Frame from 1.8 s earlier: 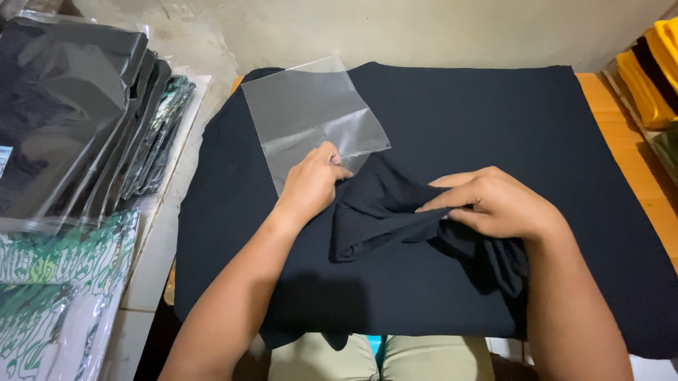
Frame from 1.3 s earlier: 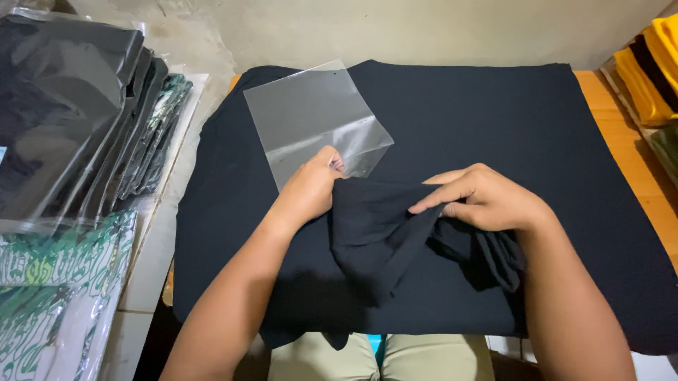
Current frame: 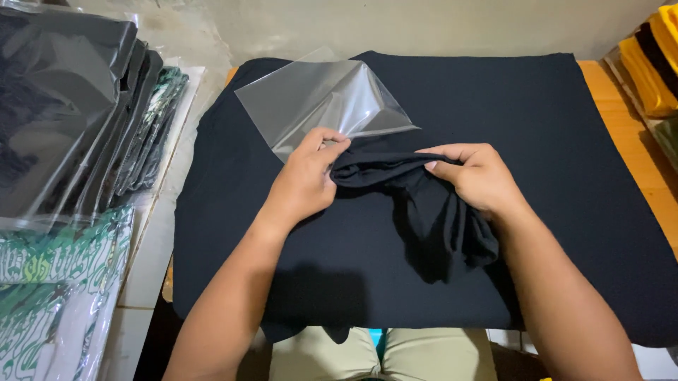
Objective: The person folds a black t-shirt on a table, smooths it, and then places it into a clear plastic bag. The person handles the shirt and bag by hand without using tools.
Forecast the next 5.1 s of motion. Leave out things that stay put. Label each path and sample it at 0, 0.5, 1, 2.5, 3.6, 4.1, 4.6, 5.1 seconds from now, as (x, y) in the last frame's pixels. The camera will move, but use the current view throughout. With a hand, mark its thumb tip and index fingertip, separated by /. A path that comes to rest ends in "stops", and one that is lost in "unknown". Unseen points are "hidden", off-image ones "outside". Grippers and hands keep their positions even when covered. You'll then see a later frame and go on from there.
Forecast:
black t-shirt: (418, 196) (410, 200) (406, 199) (403, 211) (415, 207) (394, 209) (397, 207) (408, 205)
clear plastic bag: (321, 104) (319, 102) (320, 108) (304, 115) (328, 100) (335, 93) (346, 104) (345, 115)
left hand: (324, 174)/(348, 143) (320, 163)/(339, 136) (342, 157)/(362, 151) (342, 162)/(344, 162) (351, 157)/(333, 145) (340, 163)/(338, 173) (349, 164)/(345, 167) (364, 175)/(355, 190)
right hand: (423, 169)/(414, 157) (414, 173)/(405, 161) (418, 162)/(408, 146) (360, 191)/(354, 133) (399, 138)/(392, 125) (388, 139)/(379, 122) (396, 130)/(388, 115) (408, 130)/(402, 118)

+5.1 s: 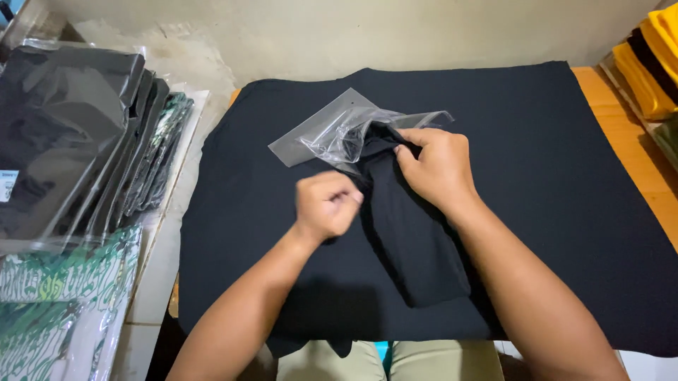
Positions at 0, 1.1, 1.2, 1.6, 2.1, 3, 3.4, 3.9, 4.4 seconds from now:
black t-shirt: (406, 217) (401, 228) (401, 229) (399, 228) (417, 232) (407, 239) (390, 241) (384, 239) (374, 218)
clear plastic bag: (341, 132) (322, 133) (322, 134) (324, 136) (322, 134) (323, 127) (324, 131) (317, 127) (322, 133)
left hand: (360, 189)/(352, 205) (380, 200)/(357, 193) (372, 199)/(352, 186) (353, 197)/(356, 173) (345, 190)/(353, 167) (375, 171)/(380, 163) (386, 180)/(388, 169) (390, 191)/(396, 177) (378, 183)/(389, 169)
right hand: (403, 144)/(397, 132) (380, 179)/(425, 108) (385, 180)/(433, 117) (418, 213)/(426, 219) (425, 192)/(423, 204) (438, 186)/(411, 185) (397, 209)/(386, 193) (387, 216)/(382, 192) (377, 179)/(372, 158)

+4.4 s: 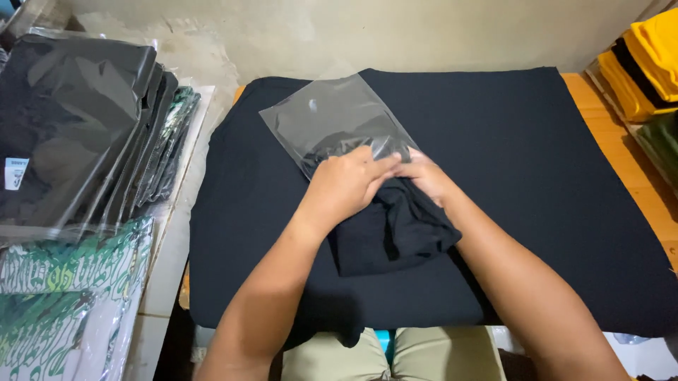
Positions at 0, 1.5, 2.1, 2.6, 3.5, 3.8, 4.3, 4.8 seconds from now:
black t-shirt: (379, 210) (366, 182) (364, 180) (362, 179) (374, 184) (388, 205) (415, 232) (436, 215)
clear plastic bag: (334, 125) (336, 108) (346, 117) (347, 124) (349, 132) (353, 139) (330, 153) (309, 133)
left hand: (387, 174)/(397, 161) (380, 166)/(388, 158) (341, 181)/(330, 176) (327, 193)/(321, 190) (314, 144)/(301, 156) (312, 151)/(294, 136) (280, 147)/(282, 129) (269, 144)/(239, 131)
right hand: (383, 172)/(378, 152) (370, 167)/(366, 135) (373, 151)/(377, 147) (412, 187)/(411, 178) (405, 200)/(418, 168) (421, 227)/(406, 177) (471, 250)/(423, 206) (505, 181)/(480, 174)

